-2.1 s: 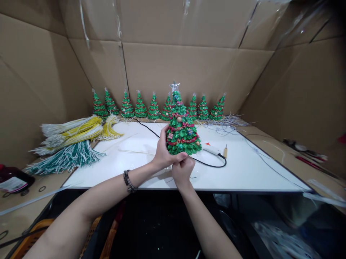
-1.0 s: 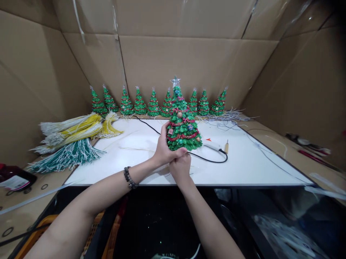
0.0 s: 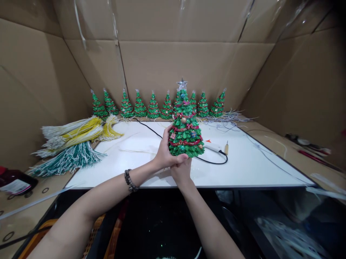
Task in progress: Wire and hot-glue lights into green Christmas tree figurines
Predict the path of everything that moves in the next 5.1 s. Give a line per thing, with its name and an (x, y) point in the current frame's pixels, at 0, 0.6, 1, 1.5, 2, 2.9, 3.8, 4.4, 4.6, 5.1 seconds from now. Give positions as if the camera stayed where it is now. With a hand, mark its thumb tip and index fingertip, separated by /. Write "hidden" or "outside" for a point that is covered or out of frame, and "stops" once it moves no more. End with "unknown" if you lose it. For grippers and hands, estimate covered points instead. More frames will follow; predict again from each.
green Christmas tree figurine with red garland: (185, 129) (185, 130) (185, 129) (175, 124) (179, 126) (178, 125) (183, 128) (184, 130) (184, 131) (180, 127)
left hand: (188, 158)/(175, 124) (189, 160)/(174, 124) (189, 159)/(175, 124) (185, 149)/(165, 121) (188, 153)/(168, 123) (188, 151)/(167, 122) (191, 157)/(172, 124) (191, 158)/(174, 126) (191, 159)/(174, 126) (189, 154)/(170, 123)
right hand: (173, 156)/(166, 150) (177, 154)/(171, 160) (176, 154)/(170, 151) (177, 148)/(177, 159) (176, 148)/(179, 157) unknown

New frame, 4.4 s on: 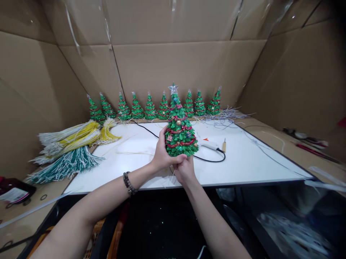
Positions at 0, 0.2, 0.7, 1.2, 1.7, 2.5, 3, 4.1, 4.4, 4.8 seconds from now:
green Christmas tree figurine with red garland: (179, 130) (180, 131) (175, 128) (166, 129) (159, 133) (162, 135) (160, 131) (96, 117) (118, 122) (135, 123)
LED light with yellow and white wires: hidden hidden hidden hidden hidden hidden hidden (155, 110) (259, 90) (244, 122)
left hand: (187, 158)/(170, 126) (187, 158)/(170, 126) (185, 154)/(165, 124) (182, 161)/(153, 123) (173, 162)/(145, 127) (177, 162)/(147, 128) (162, 149)/(151, 129) (79, 155)/(84, 117) (115, 159)/(105, 119) (145, 158)/(120, 122)
right hand: (172, 150)/(176, 140) (173, 151)/(175, 142) (174, 146)/(174, 152) (191, 158)/(193, 143) (165, 160)/(163, 148) (165, 160)/(169, 147) (171, 140)/(172, 130) (157, 121)/(159, 126) (238, 92)/(214, 120) (232, 118)/(190, 150)

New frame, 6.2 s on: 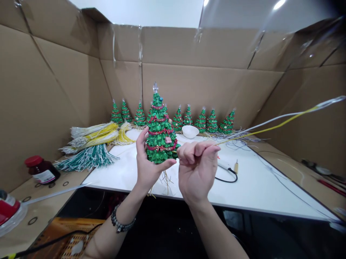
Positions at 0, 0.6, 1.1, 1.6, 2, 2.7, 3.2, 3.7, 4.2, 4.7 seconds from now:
green Christmas tree figurine with red garland: (161, 131) (160, 131) (167, 134) (169, 135) (170, 136) (174, 140) (175, 140) (178, 142) (179, 143) (176, 141)
LED light with yellow and white wires: (251, 131) (252, 144) (251, 145) (240, 138) (225, 168) (228, 197) (207, 132) (169, 145) hidden hidden
left hand: (176, 162)/(147, 128) (180, 165)/(147, 131) (174, 162)/(155, 130) (175, 160)/(157, 130) (171, 153)/(158, 133) (174, 156)/(163, 137) (174, 157)/(164, 137) (165, 153)/(165, 138) (167, 154)/(166, 138) (173, 150)/(165, 138)
right hand: (221, 143)/(199, 159) (213, 152)/(195, 168) (208, 152)/(195, 168) (190, 147)/(178, 153) (189, 160)/(191, 156) (174, 159)/(174, 168) (180, 169)/(175, 175) (189, 185)/(185, 187) (186, 188)/(184, 192) (217, 168)/(213, 159)

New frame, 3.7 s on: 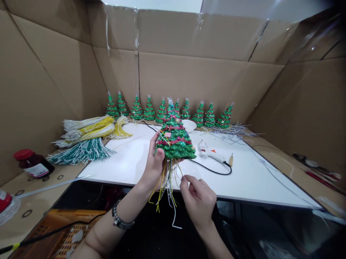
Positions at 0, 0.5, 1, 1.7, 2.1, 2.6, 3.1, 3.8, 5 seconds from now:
green Christmas tree figurine with red garland: (175, 135) (176, 136) (173, 134) (166, 132) (167, 133) (169, 134) (169, 133) (170, 134) (171, 136)
white hot glue gun: (214, 155) (214, 155) (214, 155) (219, 140) (207, 163) (208, 161) (209, 162) (210, 162) (216, 160)
left hand: (161, 146)/(161, 131) (163, 147)/(163, 132) (169, 143)/(161, 132) (169, 138)/(158, 130) (171, 140)/(157, 130) (173, 142)/(160, 131) (173, 142)/(160, 131) (175, 143)/(161, 132) (173, 140)/(161, 132)
right hand: (184, 177)/(180, 180) (182, 181)/(180, 184) (212, 161)/(209, 152) (213, 143)/(215, 148) (198, 160)/(204, 171) (199, 161)/(206, 171) (200, 161)/(209, 173) (201, 162)/(210, 173) (206, 157)/(207, 163)

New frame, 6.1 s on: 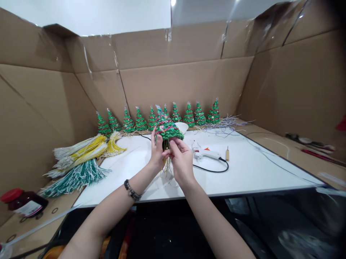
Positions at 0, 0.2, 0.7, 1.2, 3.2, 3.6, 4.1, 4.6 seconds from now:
green Christmas tree figurine with red garland: (167, 126) (168, 128) (164, 128) (161, 129) (168, 129) (163, 130) (161, 130) (169, 129)
left hand: (159, 133)/(158, 127) (160, 135)/(157, 129) (161, 136)/(154, 126) (166, 139)/(151, 127) unknown
right hand: (170, 139)/(169, 139) (166, 139)/(168, 143) (172, 140)/(174, 148) (171, 139)/(176, 149) (168, 140)/(171, 157) (167, 139)/(169, 156) (168, 140)/(168, 157) (167, 144)/(164, 151)

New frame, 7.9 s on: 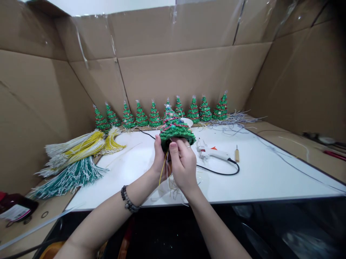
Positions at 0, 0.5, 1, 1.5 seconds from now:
left hand: (157, 132)/(177, 135) (168, 140)/(166, 127) stops
right hand: (171, 143)/(165, 143) (181, 145)/(184, 163) stops

